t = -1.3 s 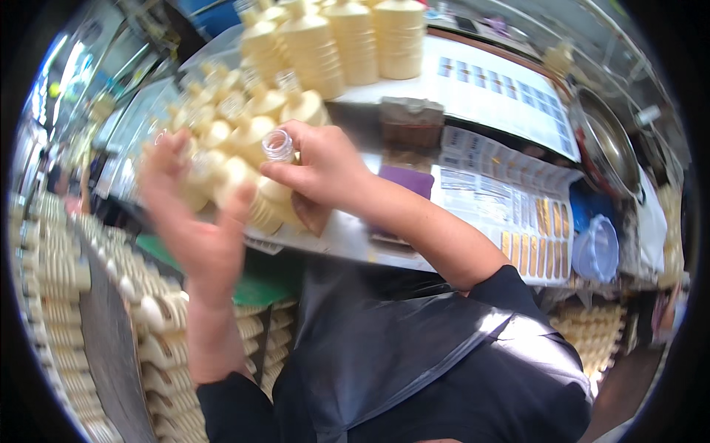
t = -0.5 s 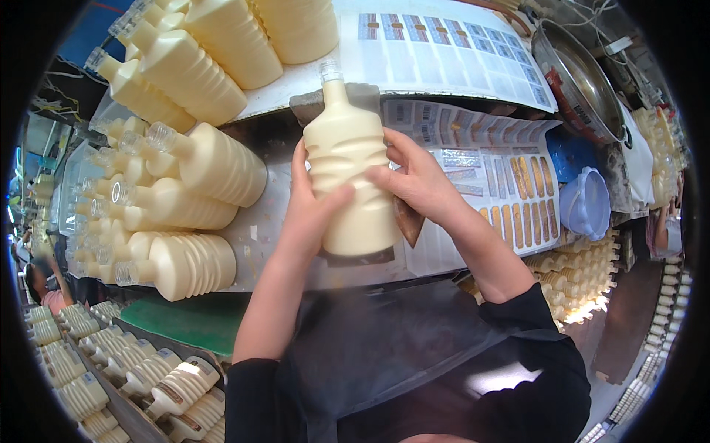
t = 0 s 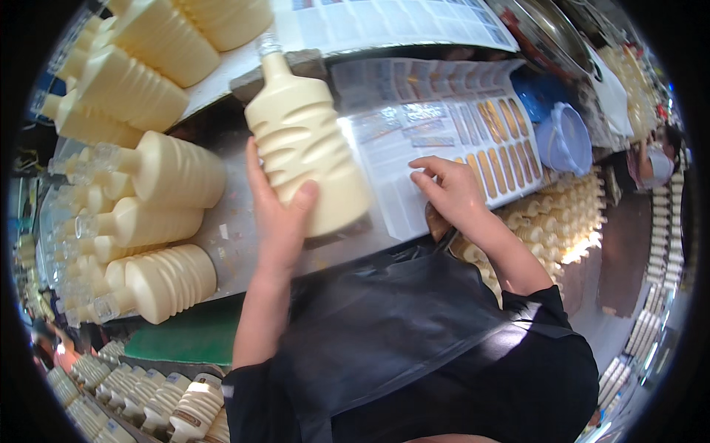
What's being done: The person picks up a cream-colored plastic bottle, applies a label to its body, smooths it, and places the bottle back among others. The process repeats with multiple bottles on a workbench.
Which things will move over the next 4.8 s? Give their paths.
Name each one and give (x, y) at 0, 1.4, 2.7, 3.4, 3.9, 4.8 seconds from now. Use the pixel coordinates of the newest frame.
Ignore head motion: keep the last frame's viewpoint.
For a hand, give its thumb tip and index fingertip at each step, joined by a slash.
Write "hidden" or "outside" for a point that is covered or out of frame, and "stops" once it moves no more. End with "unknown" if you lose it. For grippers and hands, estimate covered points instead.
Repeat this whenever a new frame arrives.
brown flat scraper: (437, 221) (446, 234) (460, 250) (358, 151) (363, 145) (364, 149)
silver strip label: (433, 142) (422, 159) (437, 227) (280, 106) (290, 102) (289, 106)
left hand: (314, 179)/(255, 138) (302, 183)/(256, 149) (300, 188)/(255, 147) (254, 111)/(261, 119) (266, 106)/(267, 102) (255, 110)/(262, 103)
right hand: (417, 176)/(414, 163) (444, 194)/(440, 174) (449, 213)/(449, 214) (315, 87)/(319, 90) (330, 88)/(332, 93) (327, 85)/(326, 88)

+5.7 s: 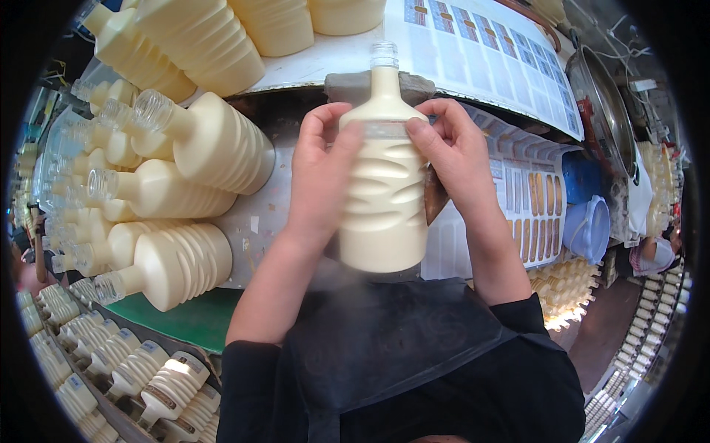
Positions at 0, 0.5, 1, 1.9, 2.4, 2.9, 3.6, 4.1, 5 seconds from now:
brown flat scraper: (435, 194) (437, 192) (455, 196) (460, 199) (455, 213) (447, 203) (447, 206) (435, 204) (437, 201)
silver strip label: (384, 130) (385, 130) (404, 130) (405, 130) (391, 131) (381, 131) stops
left hand: (357, 120)/(348, 107) (345, 122)/(351, 109) (390, 152)/(354, 116) (346, 145)/(338, 120) (370, 174)/(342, 121) (381, 135)/(352, 107) (371, 130)/(351, 105) (384, 132)/(357, 107) (387, 133)/(355, 108)
right hand: (405, 126)/(414, 120) (408, 123)/(417, 117) (428, 130)/(418, 114) (439, 134)/(427, 120) (437, 143)/(425, 124) (420, 131)/(417, 121) (431, 128)/(419, 113) (411, 127)/(418, 117) (416, 124)/(418, 115)

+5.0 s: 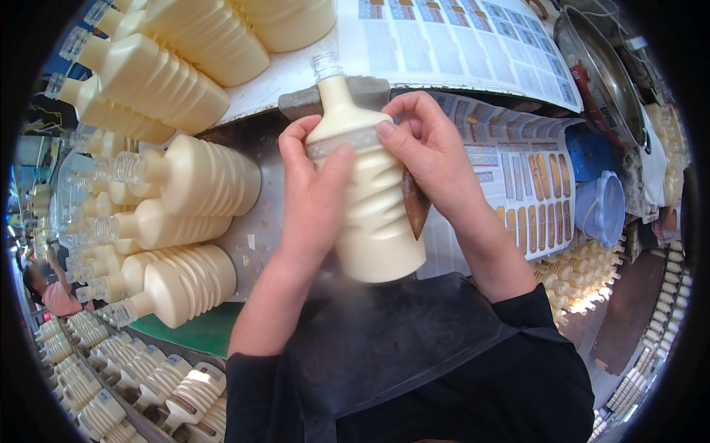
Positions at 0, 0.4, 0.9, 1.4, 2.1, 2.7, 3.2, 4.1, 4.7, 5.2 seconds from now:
brown flat scraper: (415, 204) (420, 193) (413, 197) (418, 123) (344, 174) (360, 127) (402, 96) (375, 92) (364, 89) (444, 84)
left hand: (346, 144)/(319, 121) (338, 140)/(315, 117) (304, 132)/(322, 120) (303, 129)/(327, 115) (272, 131)/(327, 112) (266, 135)/(328, 110) (311, 134)/(327, 118) (371, 194)/(322, 146) (372, 194)/(309, 134) (346, 213)/(296, 156)
right hand: (380, 127)/(385, 116) (389, 116)/(383, 117) (380, 121)/(380, 119) (426, 97)/(415, 88) (379, 190)/(370, 176) (362, 130)/(360, 100) (407, 93)/(419, 61) (378, 78)/(392, 54) (367, 85)/(380, 55) (457, 61)/(445, 58)

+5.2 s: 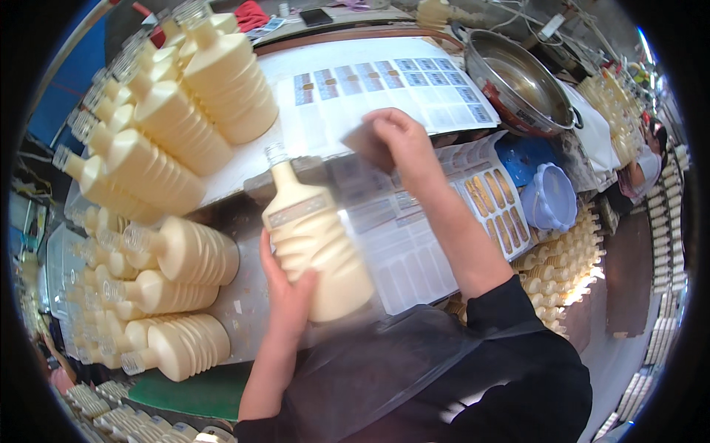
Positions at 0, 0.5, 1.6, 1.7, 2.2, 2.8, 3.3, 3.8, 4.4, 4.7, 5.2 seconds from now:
brown flat scraper: (369, 146) (434, 116) hidden hidden (384, 311) (388, 308) (382, 310) (382, 312) (384, 287) (346, 269) (349, 292)
silver strip label: (298, 212) (292, 214) (296, 202) stops
barcode label: (416, 80) (415, 78) (327, 313) (328, 306) (332, 297) stops
left hand: (310, 268)/(264, 228) (315, 275)/(267, 236) (314, 289)/(281, 253) (322, 281)/(283, 250) (326, 288)/(283, 254) (321, 289)/(281, 253) (326, 287)/(282, 253) (334, 289)/(282, 254) (337, 287)/(283, 253) (326, 286)/(279, 255) (315, 279)/(283, 257)
right hand: (376, 124)/(367, 124) (427, 86)/(417, 76) (359, 302)/(339, 297) (359, 302)/(340, 297) (349, 276)/(368, 268) (345, 275)/(368, 268) (343, 272)/(368, 267) (344, 274)/(370, 268) (356, 251)/(363, 250) (352, 267)/(345, 250) (358, 288)/(357, 260)

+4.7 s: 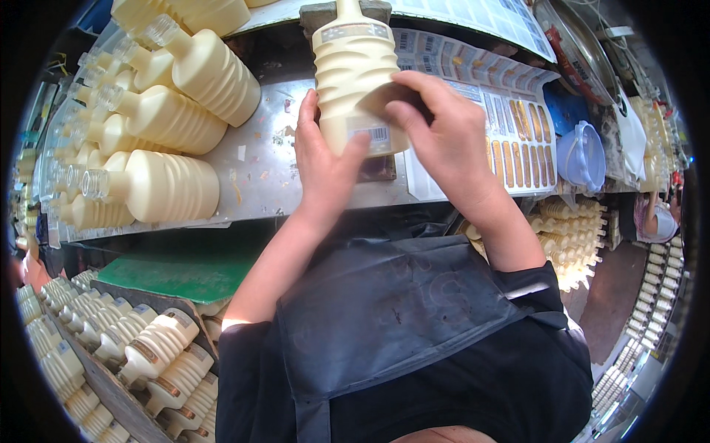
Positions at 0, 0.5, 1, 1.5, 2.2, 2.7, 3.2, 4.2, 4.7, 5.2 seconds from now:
brown flat scraper: (393, 106) (386, 139) (389, 128) (390, 126) (390, 123) (371, 134) (457, 213) (467, 212) (428, 139) (405, 93)
gold strip label: (487, 159) (487, 159) (487, 159) (487, 159) (487, 159) (487, 159) (487, 159) (429, 138) (371, 61) (349, 42)
left hand: (358, 131)/(311, 93) (348, 121)/(315, 96) (339, 117)/(319, 97) (310, 116)/(319, 97) (357, 150)/(310, 109) (355, 157)/(306, 118) (338, 150)/(294, 108) (429, 161)/(427, 135) (351, 51)/(346, 52) (321, 44)/(314, 49)
right hand: (400, 107)/(398, 84) (397, 137)/(406, 104) (401, 130)/(399, 110) (354, 179)/(337, 161) (403, 120)/(406, 97) (393, 170)/(380, 153) (463, 172)/(457, 162) (455, 154)/(431, 146) (394, 79)/(383, 89) (379, 37)/(383, 44)

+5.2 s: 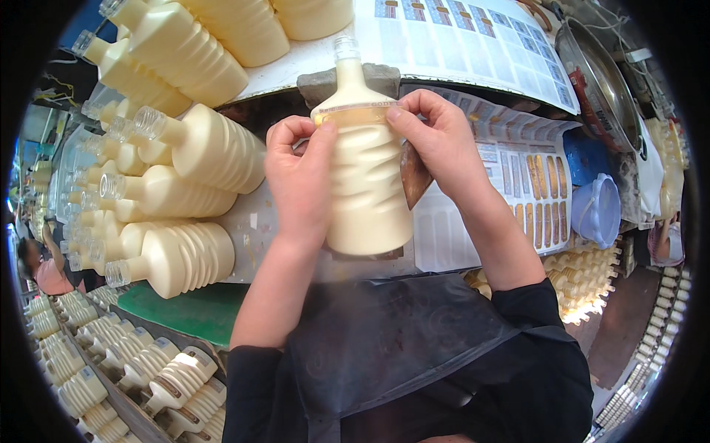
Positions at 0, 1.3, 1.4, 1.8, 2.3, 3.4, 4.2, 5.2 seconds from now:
brown flat scraper: (414, 177) (416, 180) (416, 179) (419, 177) (415, 182) (429, 172) (417, 177) (413, 179)
left hand: (324, 123)/(318, 124) (340, 112)/(331, 100) unknown
right hand: (387, 111)/(392, 117) (381, 113)/(390, 103) (380, 114)/(390, 103) (390, 102)/(388, 101) (383, 111)/(385, 103) (403, 104)/(390, 100) (384, 109)/(381, 105) (378, 112)/(384, 107)

